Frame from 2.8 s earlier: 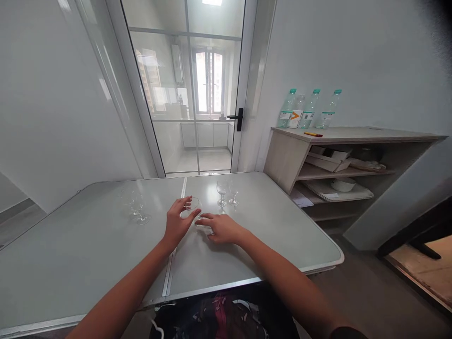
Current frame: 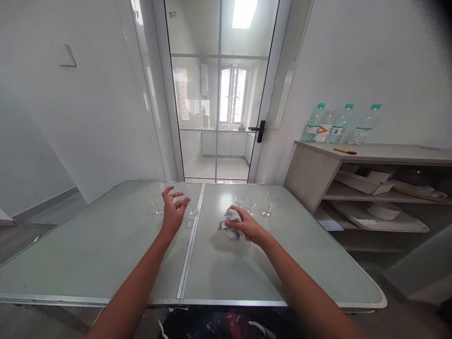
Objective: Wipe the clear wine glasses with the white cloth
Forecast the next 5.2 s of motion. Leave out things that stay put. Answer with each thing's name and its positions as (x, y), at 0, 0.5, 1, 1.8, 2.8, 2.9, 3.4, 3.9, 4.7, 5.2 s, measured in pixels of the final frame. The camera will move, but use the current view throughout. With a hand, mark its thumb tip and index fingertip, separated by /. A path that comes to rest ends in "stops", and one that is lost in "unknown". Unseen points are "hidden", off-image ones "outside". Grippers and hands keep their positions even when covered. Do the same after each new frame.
white cloth: (232, 222) (233, 219) (227, 217) (226, 221) (227, 230) (228, 229) (227, 230) (226, 224) (229, 219) (236, 218)
clear wine glass: (186, 204) (215, 219) (213, 220) (219, 222) (220, 230) (221, 229) (222, 229) (221, 224) (223, 220) (228, 220)
left hand: (186, 198)/(177, 189) (219, 225)/(217, 211) (219, 228)/(216, 213) (219, 231)/(220, 219) (222, 238)/(223, 220) (220, 235)/(223, 219) (223, 238)/(225, 224) (219, 226)/(219, 222) (220, 228)/(222, 215) (221, 228)/(224, 213)
right hand: (228, 222)/(230, 218) (237, 214)/(231, 202) (233, 216)/(223, 215) (234, 232)/(225, 231) (234, 240)/(231, 240) (235, 237)/(232, 234) (238, 239)/(234, 241) (232, 234)/(230, 234) (235, 228)/(231, 229) (241, 227)/(239, 222)

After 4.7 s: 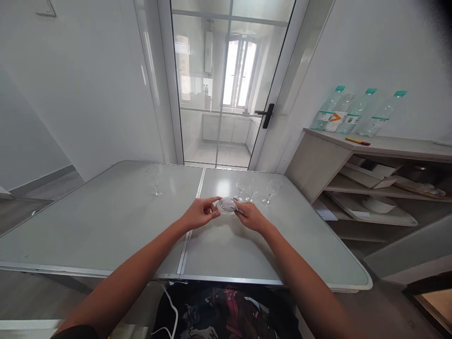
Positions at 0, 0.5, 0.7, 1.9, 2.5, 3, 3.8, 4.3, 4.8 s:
white cloth: (229, 204) (236, 204) (234, 201) (246, 189) (233, 212) (231, 214) (233, 215) (235, 215) (230, 197)
clear wine glass: (223, 205) (228, 205) (226, 203) (222, 203) (226, 219) (226, 219) (226, 220) (227, 217) (219, 201)
left hand: (219, 213)/(222, 200) (221, 212)/(224, 198) (221, 210)/(222, 199) (217, 210)/(219, 197) (219, 222)/(212, 215) (220, 223)/(213, 211) (221, 222)/(215, 216) (220, 218)/(209, 222) (214, 207)/(200, 210)
right hand: (235, 213)/(231, 214) (241, 213)/(239, 207) (238, 211)/(236, 208) (243, 199)/(241, 197) (233, 219)/(231, 221) (235, 219)/(224, 218) (232, 217)/(225, 215) (231, 215)/(230, 221) (233, 204)/(227, 197)

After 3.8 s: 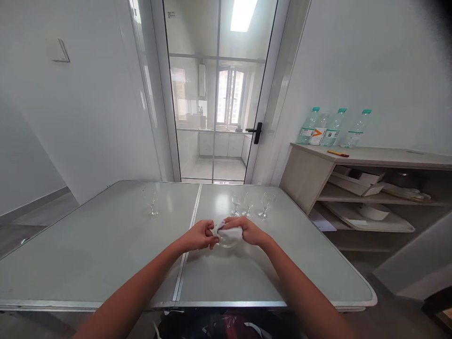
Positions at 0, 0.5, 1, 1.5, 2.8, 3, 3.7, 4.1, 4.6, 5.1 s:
white cloth: (230, 232) (233, 232) (226, 213) (229, 221) (223, 238) (219, 233) (229, 224) (230, 216) (234, 218) (229, 227)
clear wine glass: (224, 237) (225, 234) (216, 218) (218, 225) (219, 237) (216, 232) (226, 229) (218, 218) (220, 221) (222, 226)
left hand: (218, 239)/(213, 233) (217, 236)/(207, 240) (212, 224)/(197, 228) (215, 228)/(200, 229) (212, 241)/(209, 243) (212, 236)/(206, 234) (221, 235)/(205, 237) (215, 222)/(200, 228) (215, 226)/(201, 230) (215, 231)/(203, 236)
right hand: (229, 234)/(222, 232) (229, 231)/(228, 238) (230, 220)/(223, 213) (224, 233)/(228, 223) (227, 247)/(220, 234) (225, 229)/(214, 225) (229, 213)/(225, 218) (230, 224)/(226, 208) (233, 212)/(233, 213) (231, 232)/(225, 229)

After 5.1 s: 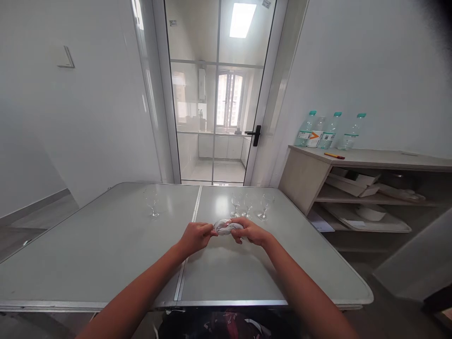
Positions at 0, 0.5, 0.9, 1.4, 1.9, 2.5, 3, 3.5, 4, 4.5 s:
white cloth: (229, 228) (228, 209) (221, 210) (222, 217) (216, 229) (218, 232) (223, 234) (232, 218) (230, 224) (234, 218)
clear wine glass: (222, 228) (218, 223) (214, 217) (213, 219) (211, 216) (210, 222) (214, 223) (210, 217) (221, 233) (215, 221)
left hand: (215, 233)/(204, 238) (217, 222)/(204, 231) (212, 216)/(207, 225) (215, 218)/(213, 227) (215, 221)/(204, 230) (211, 216)/(209, 210) (211, 220)/(211, 210) (212, 224)/(205, 208) (222, 240)/(223, 223) (218, 229)/(213, 211)
right hand: (231, 233)/(225, 230) (228, 223)/(223, 211) (225, 230)/(215, 221) (225, 217)/(222, 209) (216, 227)/(215, 222) (218, 228)/(218, 230) (222, 227)/(222, 233) (239, 208)/(234, 211) (227, 222)/(228, 220) (240, 218)/(235, 214)

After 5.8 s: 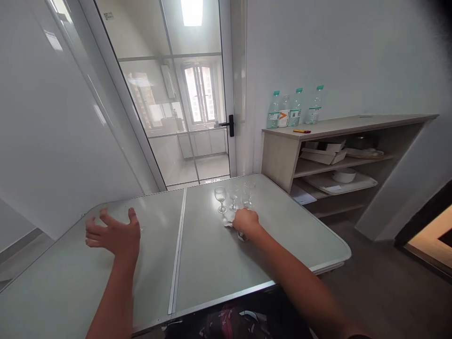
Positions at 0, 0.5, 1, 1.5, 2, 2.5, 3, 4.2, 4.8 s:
white cloth: (206, 247) (203, 239) (200, 231) (208, 217) (216, 209) (206, 214) (208, 216) (210, 226) (207, 231)
clear wine glass: (227, 214) (247, 205) stops
clear wine glass: (130, 219) (130, 219) (132, 216) (183, 217) (194, 220) (196, 225) (201, 223) (204, 229) (200, 237)
left hand: (132, 211)/(105, 210) (137, 215)/(114, 217) (143, 217)/(124, 215) (180, 214)/(177, 203) (198, 227)/(193, 210) (201, 230)/(199, 216) (205, 231)/(201, 215) (207, 237)/(205, 222) (203, 236)/(205, 239)

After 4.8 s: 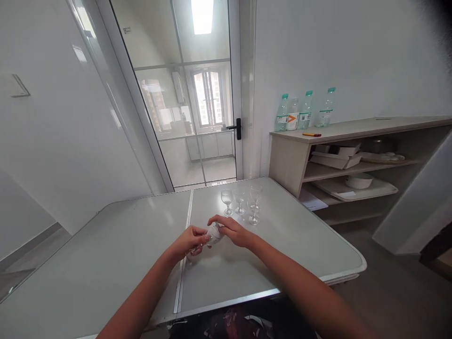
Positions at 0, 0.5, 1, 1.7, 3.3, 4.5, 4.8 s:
white cloth: (213, 233) (213, 232) (218, 228) (209, 229) (221, 236) (209, 224) (214, 221)
left hand: (210, 237)/(212, 241) (209, 232)/(211, 244) (214, 235)/(215, 233) (215, 244)/(203, 227) (214, 237)/(211, 241) (210, 239)/(205, 243) (216, 234)/(218, 244)
right hand: (220, 228)/(210, 226) (217, 225)/(206, 224) (220, 220)/(214, 216) (219, 230)/(209, 234) (220, 216)/(219, 224) (215, 237)/(203, 230) (219, 219)/(213, 217)

